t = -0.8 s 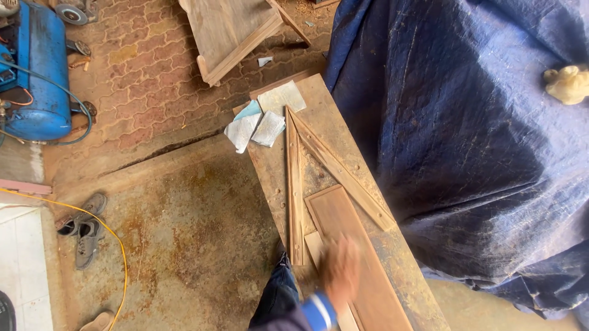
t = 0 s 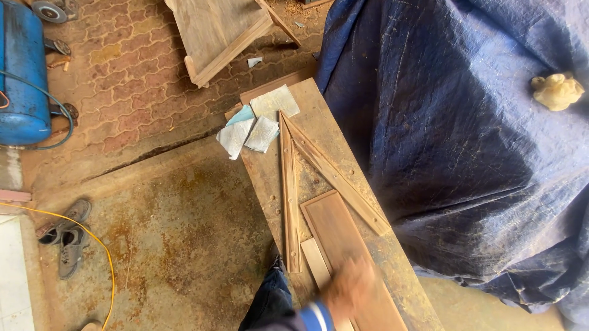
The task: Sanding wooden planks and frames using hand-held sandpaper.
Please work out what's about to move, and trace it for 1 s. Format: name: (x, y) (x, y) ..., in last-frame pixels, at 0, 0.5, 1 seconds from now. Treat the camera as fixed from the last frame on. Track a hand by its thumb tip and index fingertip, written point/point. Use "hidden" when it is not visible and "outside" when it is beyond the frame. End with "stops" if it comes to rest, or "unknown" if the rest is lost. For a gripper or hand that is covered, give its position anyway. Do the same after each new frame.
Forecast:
worn brown sandpaper piece: (359, 272) (374, 283) (356, 269)
left hand: (371, 276)/(366, 269) (380, 293)/(386, 278) (366, 267)/(363, 263)

